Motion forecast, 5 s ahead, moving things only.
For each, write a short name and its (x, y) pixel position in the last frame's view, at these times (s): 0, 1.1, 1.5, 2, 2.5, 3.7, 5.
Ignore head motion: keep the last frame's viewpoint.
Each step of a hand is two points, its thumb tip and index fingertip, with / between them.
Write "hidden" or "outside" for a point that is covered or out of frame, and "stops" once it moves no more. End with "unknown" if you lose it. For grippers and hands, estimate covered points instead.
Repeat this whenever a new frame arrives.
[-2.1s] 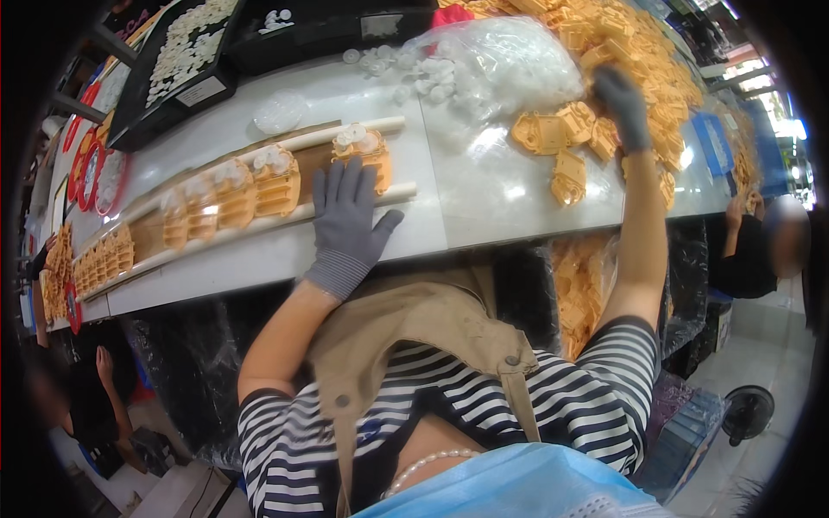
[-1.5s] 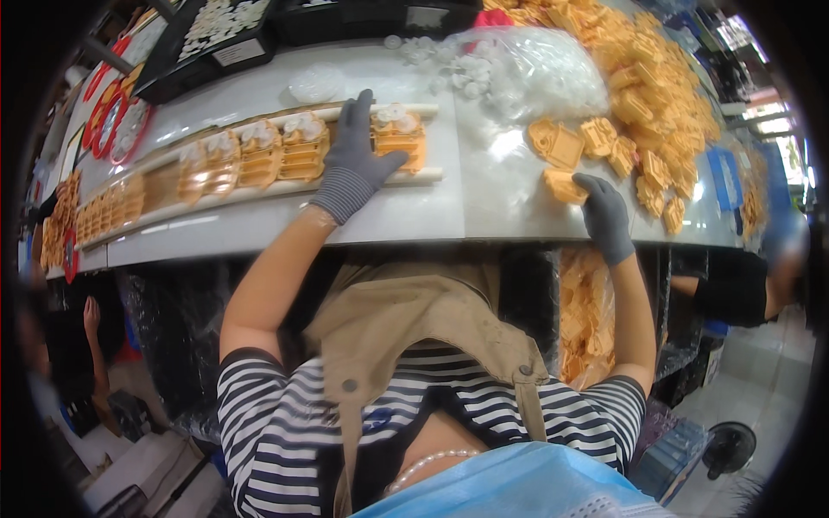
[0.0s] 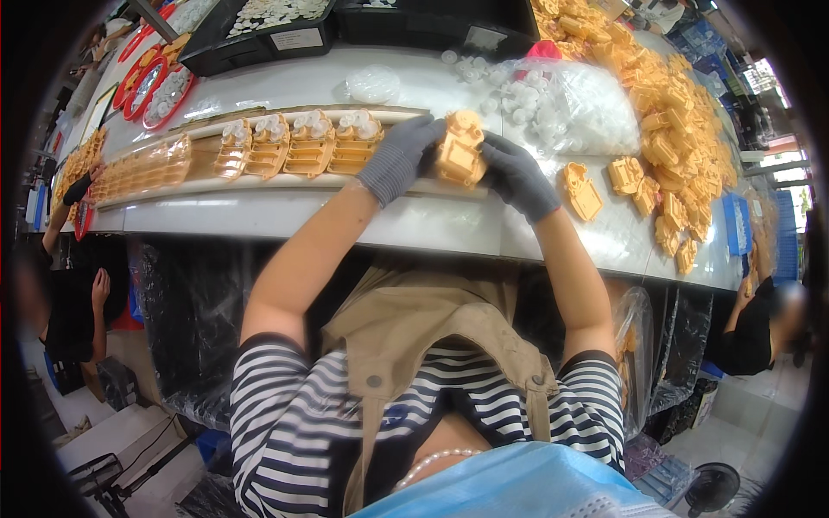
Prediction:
orange housing base with white gears: (453, 161) (473, 194) (487, 193) (487, 213) (479, 207) hidden hidden
orange plastic housing cover: (461, 146) (473, 182) (487, 183) (487, 208) (478, 199) hidden hidden
orange housing base with white gears: (355, 142) (355, 142) (355, 142) (355, 142) (355, 142) (401, 146) (445, 164)
orange plastic housing cover: (580, 192) (580, 192) (580, 192) (580, 192) (580, 192) (580, 192) (481, 157)
left hand: (441, 116)/(450, 124) (469, 152)/(476, 151) (499, 205)/(487, 164) (500, 231)/(497, 187) (479, 221)/(486, 177) (424, 215)/(413, 161) (441, 147)/(453, 129)
right hand: (483, 142)/(469, 134) (491, 175)/(489, 151) (516, 153)/(504, 152) (522, 165)/(506, 186) (481, 232)/(503, 183) (660, 103)/(658, 101) (499, 157)/(488, 135)

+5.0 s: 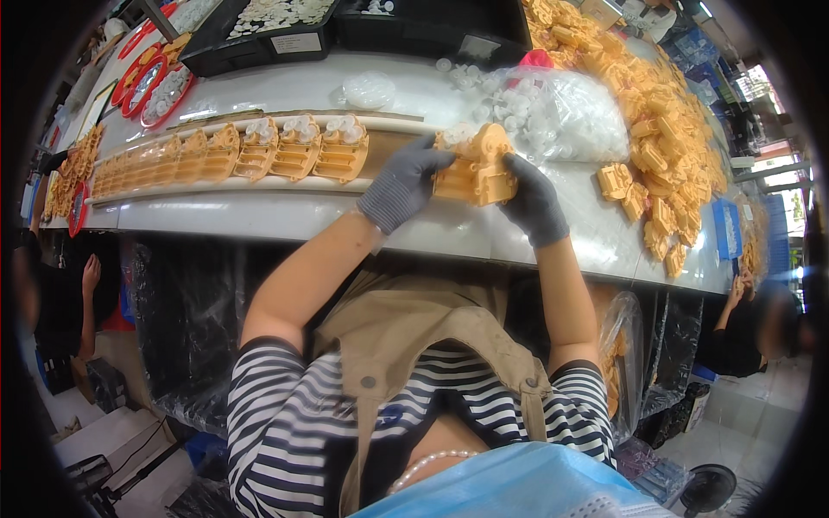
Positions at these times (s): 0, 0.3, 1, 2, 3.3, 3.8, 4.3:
orange housing base with white gears: (455, 171) (456, 178) (466, 192) (459, 184) (470, 218) (578, 97) hidden
orange plastic housing cover: (490, 164) (513, 169) (469, 182) (459, 175) (474, 213) (579, 92) hidden
left hand: (452, 155)/(462, 138) (443, 157)/(462, 144) (456, 152)/(473, 154) (453, 184)/(449, 136) (458, 233)/(471, 205) (435, 197)/(428, 137) (337, 202)/(328, 168)
right hand: (504, 166)/(493, 146) (530, 168)/(512, 155) (488, 181)/(498, 168) (577, 199)/(548, 137) (459, 242)/(489, 200) (577, 113)/(605, 99) (646, 83)/(651, 79)

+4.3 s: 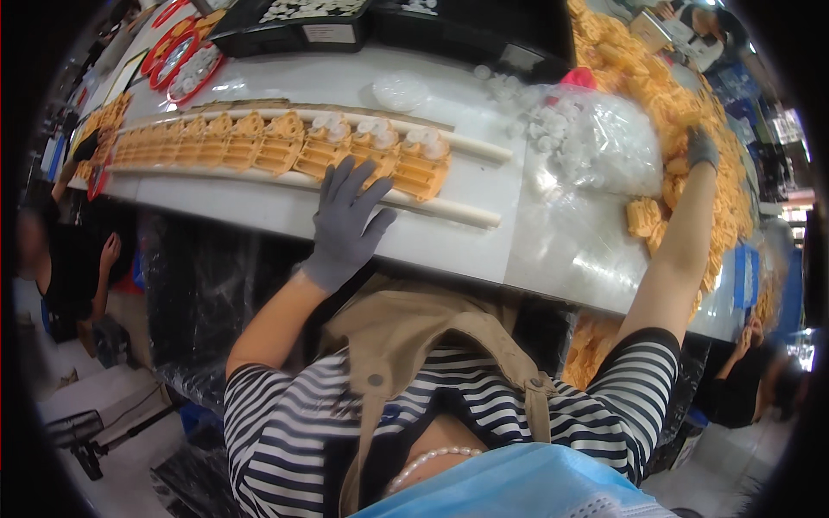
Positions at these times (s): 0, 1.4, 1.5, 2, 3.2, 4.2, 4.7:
orange plastic housing cover: hidden hidden hidden hidden (638, 355) (553, 226) (525, 188)
left hand: (401, 209)/(398, 176) (462, 201)/(463, 154) (460, 201)/(462, 154) (459, 200)/(463, 157) (458, 205)/(460, 161) (534, 228)/(535, 211) (497, 236)/(492, 189)
right hand: (710, 142)/(715, 139) (570, 355)/(588, 356) (570, 354)/(586, 356) (574, 365)/(577, 357) (630, 366)/(637, 351) (566, 233)/(561, 227) (545, 192)/(548, 191)

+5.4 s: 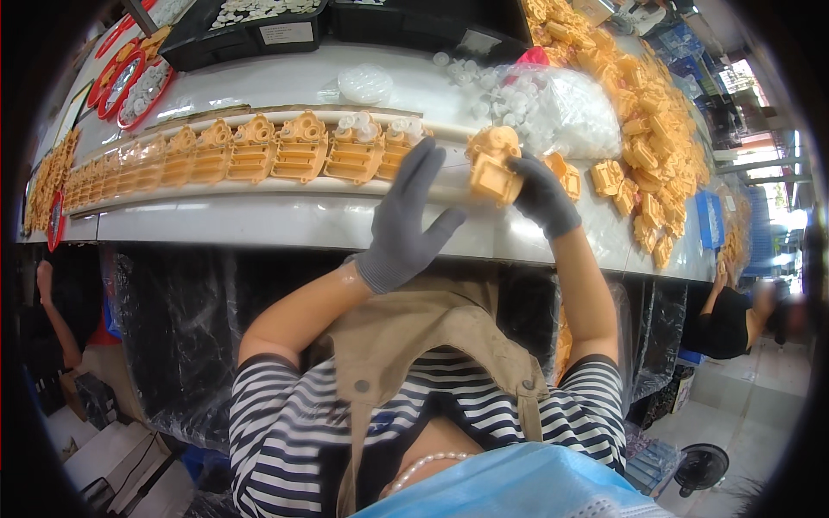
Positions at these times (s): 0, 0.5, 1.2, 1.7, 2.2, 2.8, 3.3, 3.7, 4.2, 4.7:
orange housing base with white gears: (492, 172) (487, 211) (471, 208) (471, 213) (475, 214) (495, 226) (504, 223) (515, 227) (463, 203) (487, 239)
orange plastic housing cover: (495, 164) (489, 202) (474, 199) (473, 205) (475, 206) (493, 221) (503, 216) (513, 223) (460, 196) (483, 232)
left hand: (460, 210)/(444, 156) (461, 164)/(491, 168) (478, 192)/(473, 169) (481, 197)/(473, 173) (485, 200)/(472, 172) (508, 246)/(503, 195) (503, 246)/(505, 192) (507, 239)/(517, 197) (466, 200)/(463, 161) (483, 251)/(487, 220)
right hand: (511, 157)/(490, 145) (502, 196)/(507, 179) (497, 199)/(499, 189) (496, 203)/(500, 193) (497, 207)/(501, 197) (524, 179)/(518, 201) (567, 183)/(524, 196) (557, 180)/(519, 192) (483, 218)/(489, 181) (477, 245)/(502, 216)

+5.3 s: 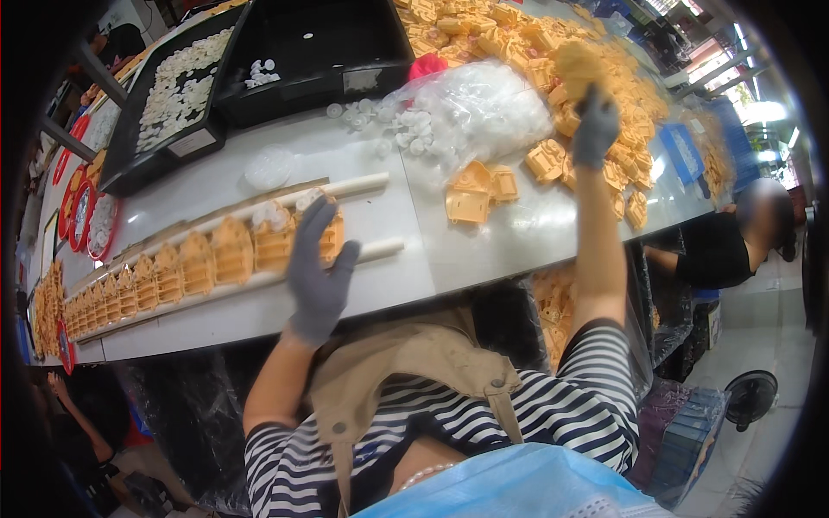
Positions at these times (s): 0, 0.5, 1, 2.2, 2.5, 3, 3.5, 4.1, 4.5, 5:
orange housing base with white gears: (320, 227) (325, 224) (364, 208) (375, 213) (392, 209) (395, 226) (401, 229) (418, 241) (379, 234) (387, 244)
orange plastic housing cover: (469, 194) (469, 194) (469, 195) (397, 183) (386, 180) (415, 188) (419, 201) (439, 198) (390, 241) (370, 254)
left hand: (357, 242)/(338, 205) (344, 263)/(319, 232) (385, 243)/(358, 201) (342, 203)/(348, 193) (362, 195)/(371, 186) (377, 227)/(379, 202) (394, 234)/(360, 195) (381, 220)/(413, 209) (314, 215)/(373, 200) (363, 234)/(377, 208)
right hand: (593, 94)/(589, 105) (605, 79)/(606, 81) (494, 201)/(470, 187) (420, 183)/(412, 181) (421, 180)/(396, 177) (447, 194)/(413, 189) (433, 214)/(417, 182) (456, 205)/(443, 180) (426, 236)/(424, 244) (411, 243)/(414, 251)

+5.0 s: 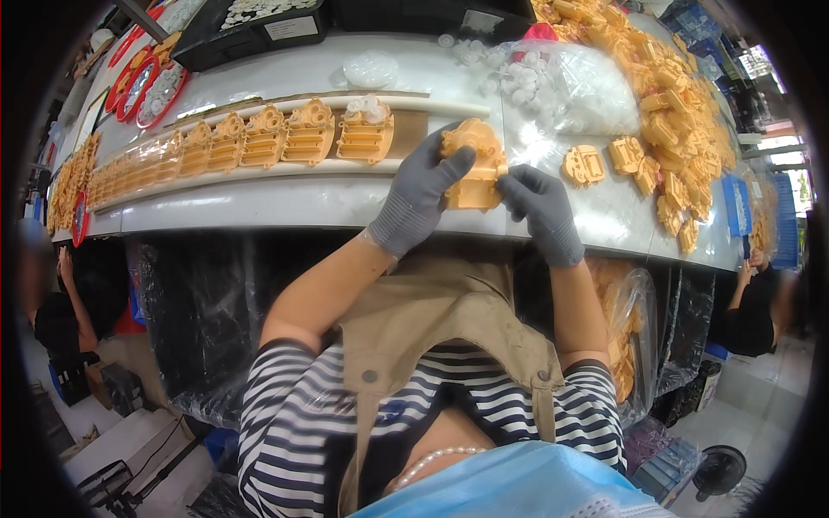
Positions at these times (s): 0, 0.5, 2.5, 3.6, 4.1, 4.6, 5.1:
orange housing base with white gears: (469, 174) (496, 185) hidden hidden hidden hidden hidden
orange plastic housing cover: (473, 163) (497, 175) hidden hidden hidden hidden hidden
orange housing base with white gears: (364, 131) (364, 131) (404, 122) (456, 135) (459, 138) (459, 143) (466, 147)
orange plastic housing cover: (583, 164) (583, 164) (583, 164) (585, 167) (568, 180) (464, 132) (467, 137)
left hand: (465, 146)/(475, 134) (503, 196)/(496, 151) (439, 174)/(443, 137) (461, 155)/(463, 130) (444, 129)/(422, 99) (437, 113)/(425, 102) (455, 114)/(462, 111)
right hand: (499, 177)/(496, 188) (536, 149)/(522, 152) (708, 186)/(715, 182) (591, 168)/(579, 138) (575, 182)/(573, 180) (481, 137)/(488, 116) (484, 141)/(483, 122)

